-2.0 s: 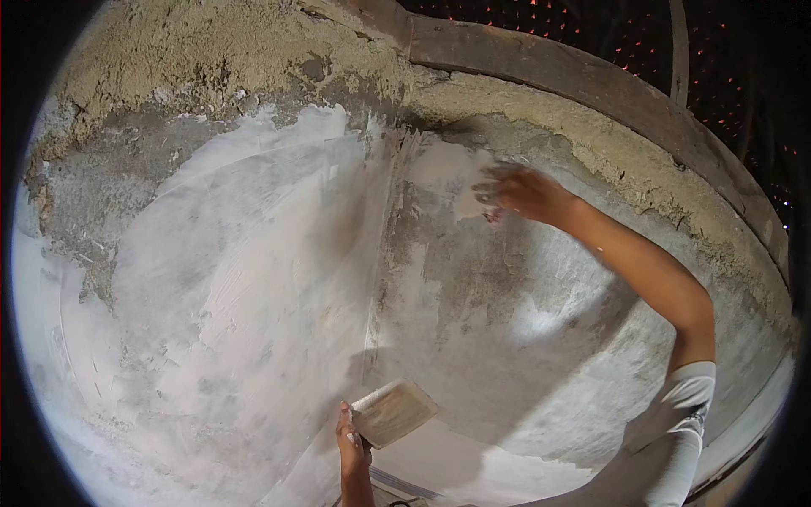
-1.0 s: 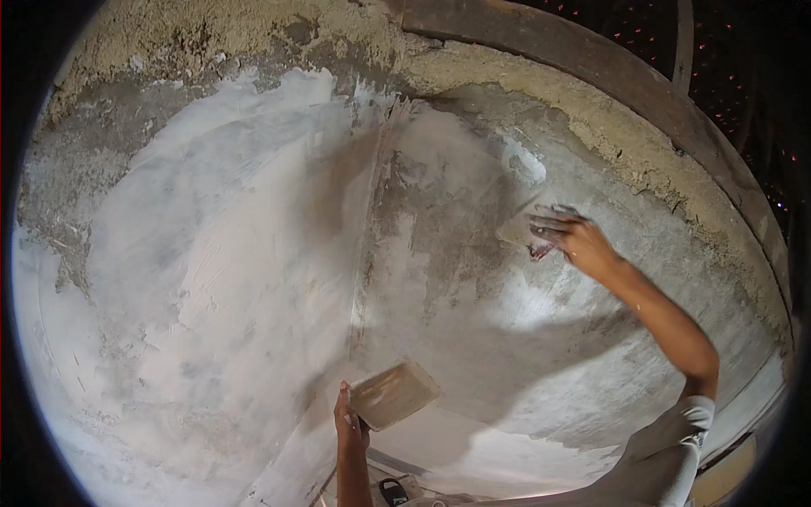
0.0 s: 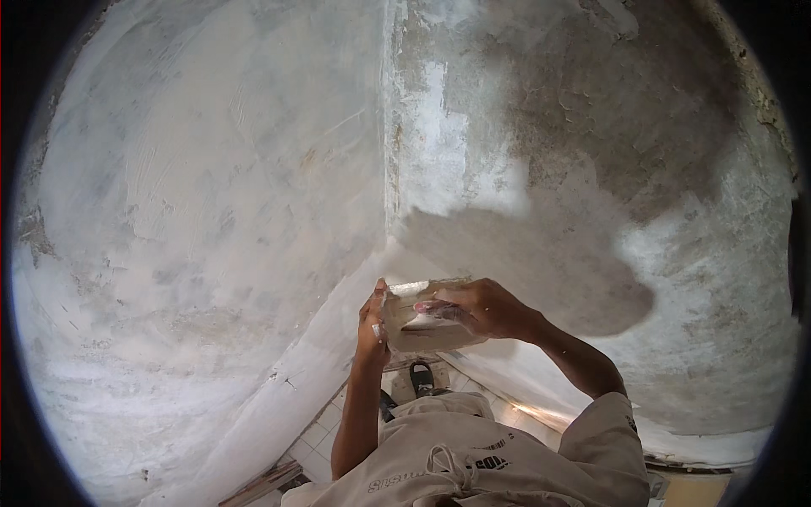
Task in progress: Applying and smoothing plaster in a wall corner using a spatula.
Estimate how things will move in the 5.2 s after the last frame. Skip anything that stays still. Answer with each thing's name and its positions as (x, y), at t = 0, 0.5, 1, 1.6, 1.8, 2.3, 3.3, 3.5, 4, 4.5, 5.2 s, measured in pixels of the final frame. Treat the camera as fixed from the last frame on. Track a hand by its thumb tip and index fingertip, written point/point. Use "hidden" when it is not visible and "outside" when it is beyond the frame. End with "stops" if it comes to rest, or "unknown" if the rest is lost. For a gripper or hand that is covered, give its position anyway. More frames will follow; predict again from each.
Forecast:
rectangular plastic plaster tub: (431, 318) (441, 303) (451, 311) (433, 293) (424, 294) (416, 298) (417, 302) (423, 301) (448, 314) (423, 310) (410, 305)
wide spatula with red handle: (433, 316) (453, 308) (459, 303) (494, 56) (432, 1) (476, 51) (455, 6) (527, 31) (624, 113) (417, 44) (459, 89)
left hand: (375, 285)/(398, 294) (386, 280)/(408, 286) (397, 279)/(418, 284) (382, 261)/(405, 264) (372, 264)/(395, 268) (365, 268)/(387, 269) (364, 278)/(377, 270) (375, 273)/(394, 272) (397, 275)/(413, 275) (375, 278)/(394, 276) (358, 281)/(379, 269)
right hand: (444, 321)/(427, 305) (464, 302)/(456, 296) (467, 300)/(449, 287) (501, 43)/(497, 31) (439, 14)/(429, 5) (509, 72)/(493, 66) (480, 25)/(464, 20) (552, 64)/(533, 49) (661, 158)/(631, 128) (422, 55)/(433, 54) (472, 101)/(477, 98)

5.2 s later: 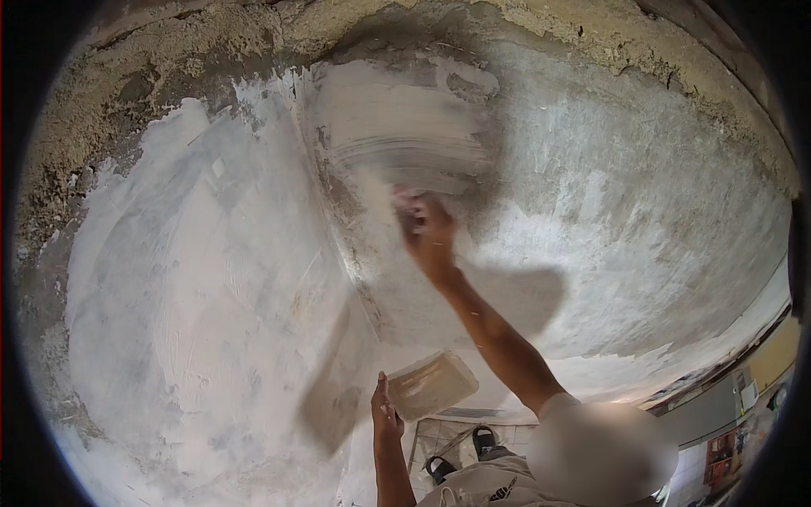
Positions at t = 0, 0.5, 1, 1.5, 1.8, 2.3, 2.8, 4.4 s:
rectangular plastic plaster tub: (432, 387) (424, 385) (420, 388) (428, 381) (429, 385) (426, 380) (432, 375) (418, 394)
wide spatula with red handle: (390, 203) (436, 222) (372, 221) (473, 212) (416, 216) (455, 194) (393, 97) (368, 174)
left hand: (381, 388)/(392, 372) (374, 377)/(391, 372) (368, 381)/(385, 376) (378, 373)/(396, 367) (379, 374)/(398, 369) (375, 372)/(387, 366) (381, 366)/(400, 359) (366, 395)/(382, 387)
right hand: (403, 207)/(407, 203) (446, 233)/(454, 233) (381, 224)/(390, 225) (491, 220)/(492, 219) (429, 229)/(434, 228) (470, 204)/(475, 208) (428, 110)/(418, 107) (390, 193)/(372, 183)

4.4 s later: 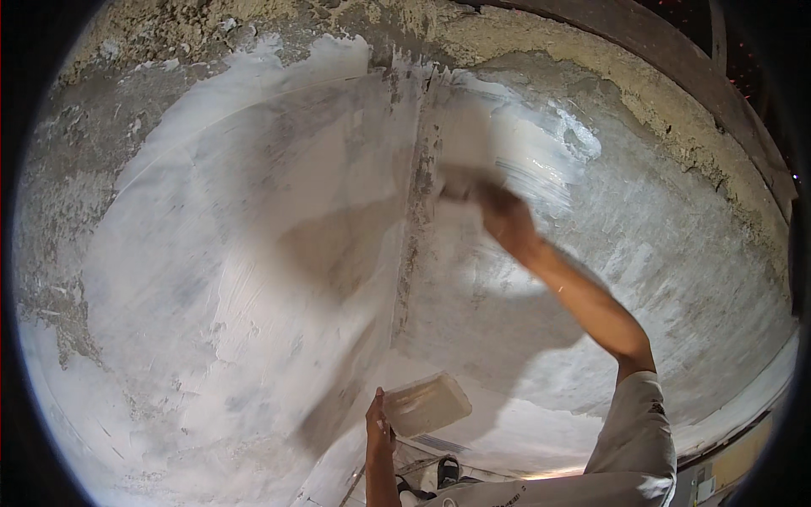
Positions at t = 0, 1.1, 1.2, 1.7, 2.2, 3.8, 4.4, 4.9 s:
rectangular plastic plaster tub: (426, 406) (435, 401) (433, 400) (444, 400) (425, 402) stops
wide spatula with red handle: (465, 185) (500, 234) (489, 259) (497, 180) (522, 210) (525, 88) (521, 76) (525, 83)
left hand: (376, 395)/(390, 391) (388, 387)/(400, 383) (387, 386)/(396, 381) (398, 383)/(410, 379) (381, 387)/(393, 384) (389, 385)/(397, 383) (386, 387)/(397, 383) (384, 393)/(392, 387)
right hand: (479, 209)/(466, 195) (508, 258)/(488, 237) (500, 281)/(480, 267) (493, 210)/(473, 192) (529, 245)/(513, 226) (534, 124)/(512, 103) (525, 108)/(501, 86) (533, 117)/(511, 93)

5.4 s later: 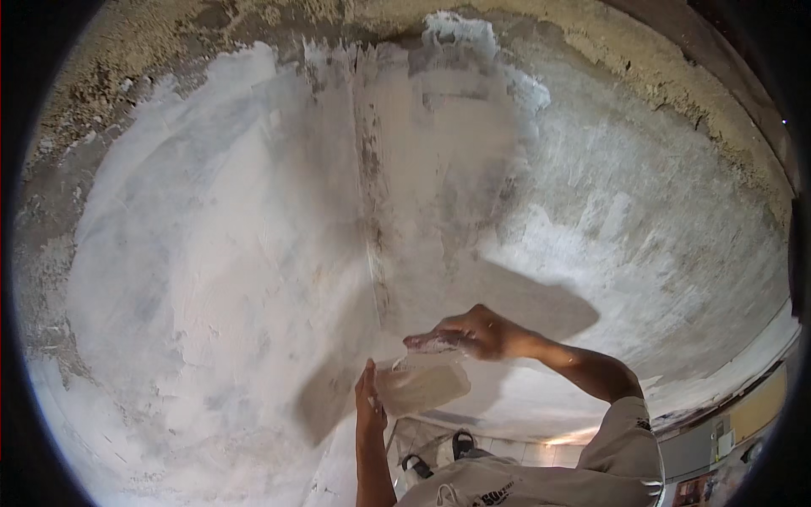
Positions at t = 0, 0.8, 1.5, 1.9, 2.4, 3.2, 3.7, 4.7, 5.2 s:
rectangular plastic plaster tub: (423, 384) (431, 363) (450, 360) (461, 345) (476, 349) (469, 346) (467, 267) (438, 285) (430, 304)
wide spatula with red handle: (431, 350) (437, 373) (470, 352) (472, 356) (485, 339) (477, 319) (506, 170) (454, 72) (445, 77)
left hand: (370, 372)/(381, 360) (385, 351)/(402, 349) (404, 342)/(419, 342) (417, 329)/(433, 333) (429, 329)/(446, 330) (415, 332)/(428, 326) (424, 268)/(415, 250) (370, 272)/(390, 263) (361, 289)/(393, 287)
right hand: (446, 335)/(434, 328) (451, 358)/(441, 352) (479, 353)/(471, 348) (484, 350)/(476, 341) (491, 332)/(481, 326) (489, 306)/(481, 301) (534, 158)/(512, 145) (484, 95)/(456, 80) (471, 96)/(444, 85)

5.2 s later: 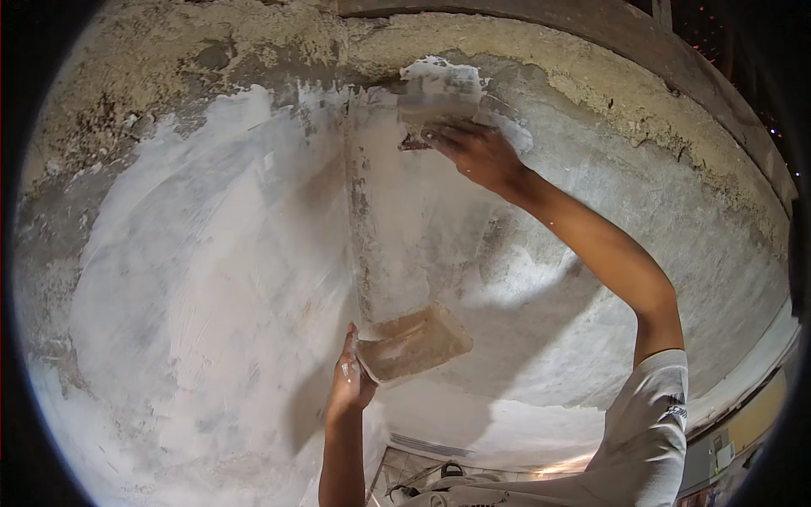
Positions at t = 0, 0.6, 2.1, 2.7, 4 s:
rectangular plastic plaster tub: (413, 345) (402, 364) (401, 373) (395, 378) (440, 370)
wide spatula with red handle: (431, 124) (419, 132) (491, 99) (484, 177) (542, 290)
left hand: (347, 330)/(378, 327) (336, 351)/(368, 347) (339, 378)/(352, 351) (329, 374)/(358, 361) (385, 357)/(410, 351)
right hand: (456, 143)/(430, 133) (439, 146)/(413, 135) (501, 136)/(483, 110) (508, 200)/(490, 188) (559, 305)/(543, 293)

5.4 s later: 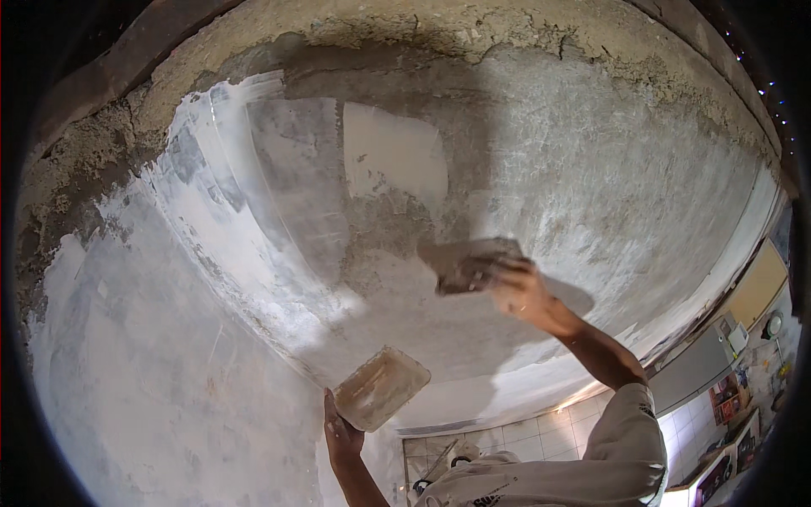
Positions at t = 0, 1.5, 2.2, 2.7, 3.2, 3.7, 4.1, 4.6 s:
rectangular plastic plaster tub: (380, 389) (371, 409) (364, 430) (365, 416) (395, 407) (410, 409) (397, 411) (361, 426)
wide spatula with red handle: (469, 265) (396, 256) (166, 211) (209, 202) (339, 163) (514, 170) (244, 204) (184, 181)
left hand: (324, 404)/(344, 384) (317, 416)/(345, 404) (317, 445)/(339, 427) (317, 431)/(340, 415) (343, 411)/(363, 398) (355, 416)/(376, 395) (344, 427)/(360, 402) (313, 436)/(338, 420)
right hand: (489, 280)/(472, 279) (413, 273)/(398, 269) (179, 216)/(177, 222) (235, 202)/(235, 200) (377, 177)/(349, 177) (549, 193)/(519, 184) (279, 197)/(252, 202) (204, 174)/(205, 171)

